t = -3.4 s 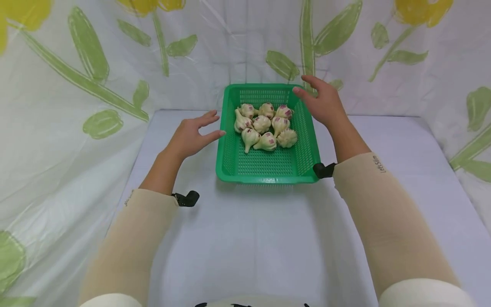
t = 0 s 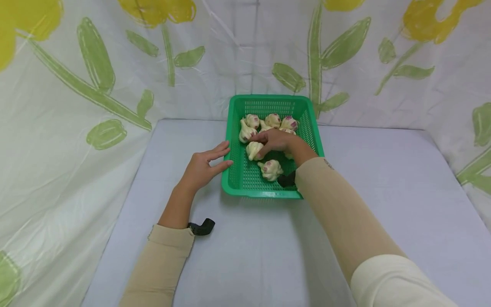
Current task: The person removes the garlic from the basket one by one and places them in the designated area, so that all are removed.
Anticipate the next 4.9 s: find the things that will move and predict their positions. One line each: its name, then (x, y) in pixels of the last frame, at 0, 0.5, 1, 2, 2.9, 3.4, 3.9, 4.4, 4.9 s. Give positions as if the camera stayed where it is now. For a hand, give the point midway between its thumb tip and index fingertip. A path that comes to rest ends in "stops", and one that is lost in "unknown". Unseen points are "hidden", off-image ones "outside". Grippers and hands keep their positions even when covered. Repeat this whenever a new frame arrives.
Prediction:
garlic bulb: (255, 151) (254, 151) (255, 147) (255, 143) (256, 135) (257, 130) (265, 125) (282, 115) (312, 106)
right hand: (249, 148) (247, 147) (246, 145) (248, 142) (248, 134) (250, 129) (256, 123) (274, 112) (304, 103)

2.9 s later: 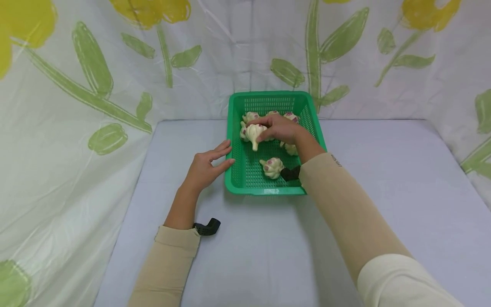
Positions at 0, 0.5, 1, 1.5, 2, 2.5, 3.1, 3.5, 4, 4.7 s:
garlic bulb: (256, 133) (257, 128) (265, 123) (281, 111) (312, 101) (333, 100) (342, 113) (341, 123) (337, 128) (336, 129)
right hand: (248, 132) (250, 127) (256, 121) (274, 109) (303, 99) (326, 99) (336, 111) (337, 119) (333, 124) (331, 125)

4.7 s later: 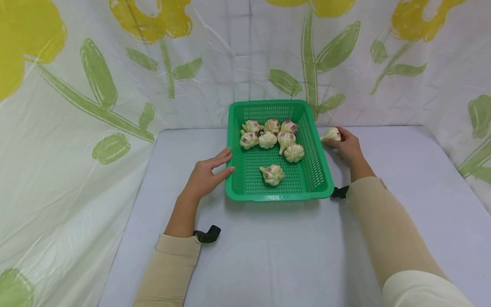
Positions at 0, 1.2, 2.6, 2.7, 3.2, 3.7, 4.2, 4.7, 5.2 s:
right hand: (329, 131) (327, 132) (332, 116) (330, 116) (312, 120) (286, 128) (268, 136) (261, 156) (262, 169)

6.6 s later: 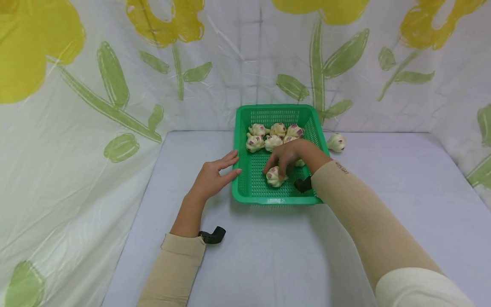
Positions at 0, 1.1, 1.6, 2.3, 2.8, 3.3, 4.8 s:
garlic bulb: (275, 177) (269, 170) (265, 161) (264, 155) (263, 150) (262, 146) (284, 103)
right hand: (268, 176) (262, 169) (258, 157) (257, 151) (257, 146) (257, 142) (280, 99)

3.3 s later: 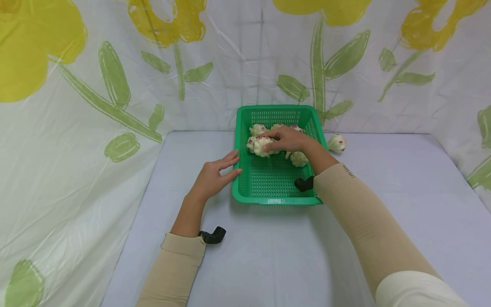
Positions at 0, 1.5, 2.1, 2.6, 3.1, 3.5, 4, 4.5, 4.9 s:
garlic bulb: (263, 147) (285, 104) (326, 98) (349, 109) (364, 122) (365, 135) (361, 144) (359, 147) (356, 146)
right hand: (258, 142) (281, 100) (323, 92) (346, 104) (363, 117) (365, 129) (361, 138) (358, 141) (356, 141)

